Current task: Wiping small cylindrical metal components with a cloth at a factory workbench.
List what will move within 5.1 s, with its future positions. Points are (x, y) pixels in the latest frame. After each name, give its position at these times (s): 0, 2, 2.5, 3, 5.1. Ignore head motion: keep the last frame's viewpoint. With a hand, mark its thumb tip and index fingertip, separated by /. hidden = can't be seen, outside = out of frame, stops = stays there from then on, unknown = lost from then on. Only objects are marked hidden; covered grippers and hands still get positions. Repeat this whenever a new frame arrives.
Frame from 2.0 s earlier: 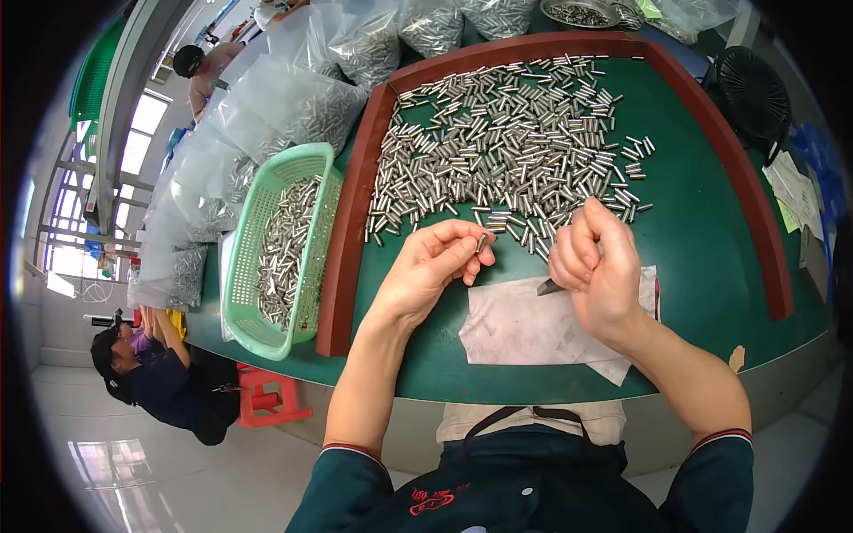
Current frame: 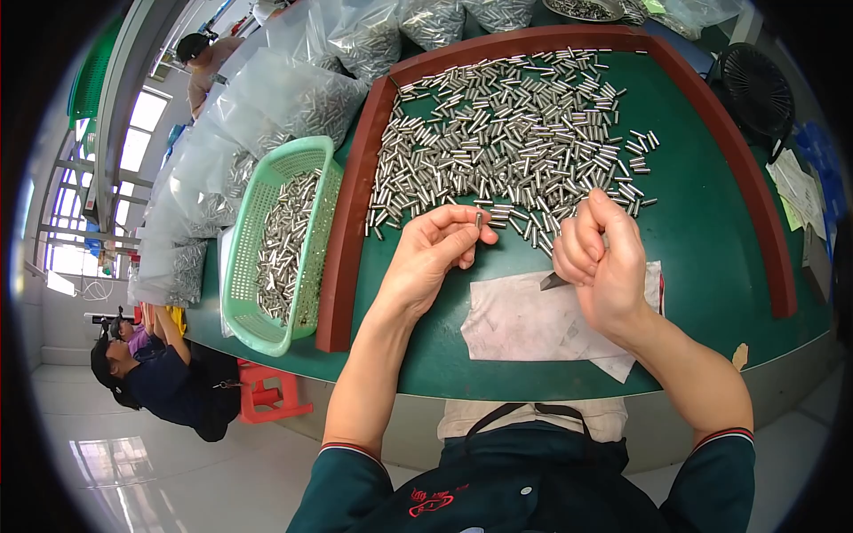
small steel cylinder: (478, 220) (525, 288) (488, 242) (447, 236) hidden
left hand: (475, 229)/(483, 219) (512, 295)/(501, 293) (483, 247)/(483, 245) (450, 215)/(460, 221) (487, 237)/(482, 225)
right hand: (595, 190)/(599, 252) (576, 224)/(579, 289) (582, 219)/(593, 280) (589, 208)/(595, 269) (591, 198)/(596, 259)

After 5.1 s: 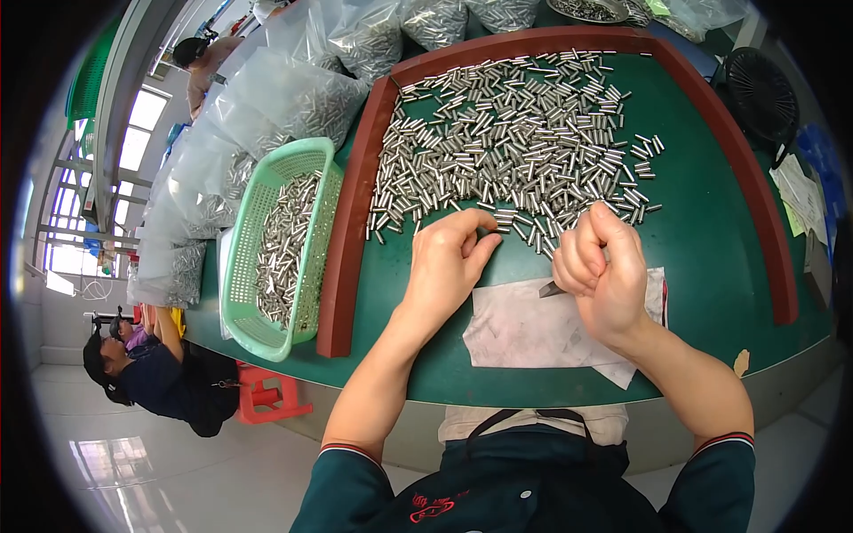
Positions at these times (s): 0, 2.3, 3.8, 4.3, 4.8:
small steel cylinder: hidden (501, 231) (522, 294) stops
left hand: (490, 242)/(485, 230) (493, 240)/(482, 231) (519, 298)/(511, 292) (520, 302)/(510, 295) (518, 307)/(502, 300)
right hand: (597, 206)/(601, 268) (594, 204)/(599, 264) (595, 199)/(600, 263) (601, 219)/(597, 287) (596, 222)/(596, 290)

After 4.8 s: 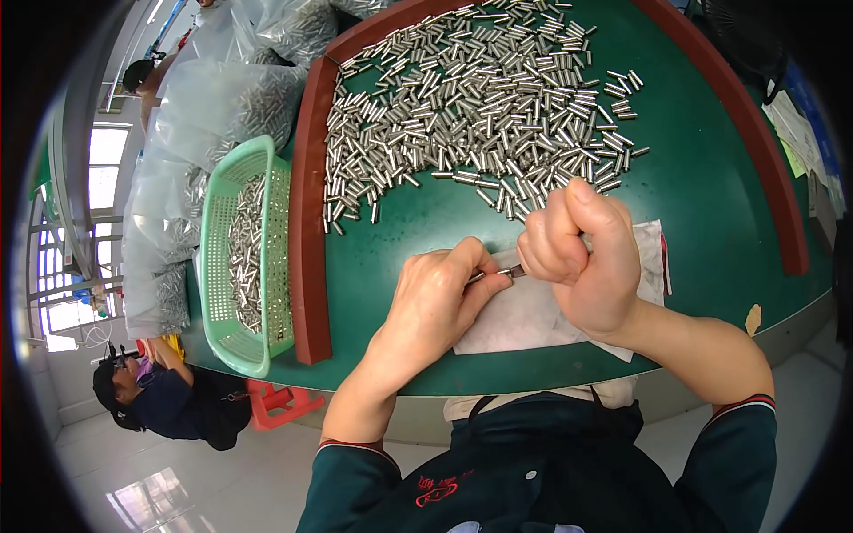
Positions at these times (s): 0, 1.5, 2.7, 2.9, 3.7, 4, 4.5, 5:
dark flat metal scraper blade: (518, 270) (536, 273) hidden hidden (536, 264) (526, 264) (521, 270) (518, 271)
small steel cylinder: (443, 175) (439, 182) (453, 199) (453, 197) (502, 266) stops
left hand: (498, 282)/(478, 277) (420, 168)/(439, 174) (449, 198)/(460, 192) (447, 196)/(461, 192) (488, 265)/(478, 259) (496, 276)/(483, 270) stops
right hand: (574, 175)/(584, 260) (565, 165)/(583, 236) unknown

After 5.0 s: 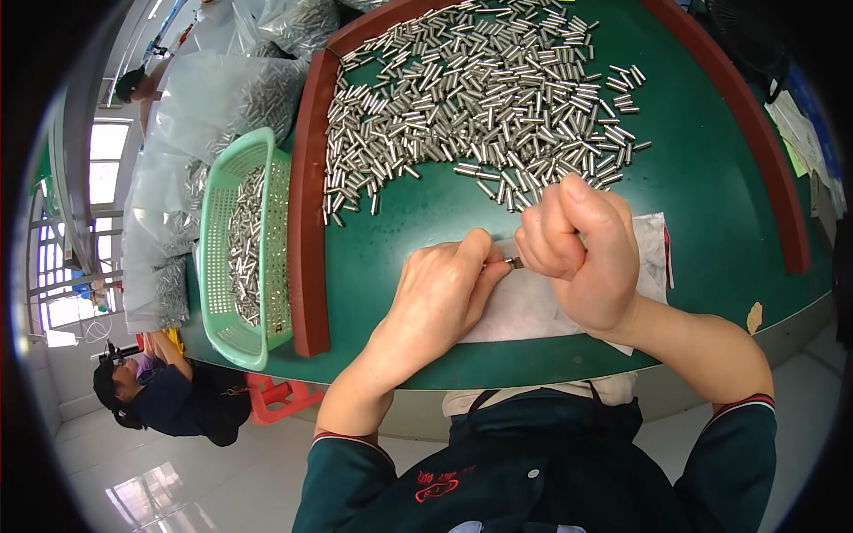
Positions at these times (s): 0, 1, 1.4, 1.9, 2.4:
small steel cylinder: (504, 263) (498, 266) (455, 221) (455, 216) hidden
left hand: (498, 268)/(479, 264) (499, 271)/(481, 266) (438, 213)/(453, 217) (444, 205)/(451, 217) (394, 168)/(423, 207)
right hand: (567, 172)/(580, 257) (564, 163)/(578, 248) (568, 162)/(583, 236) (568, 160)/(582, 234) unknown

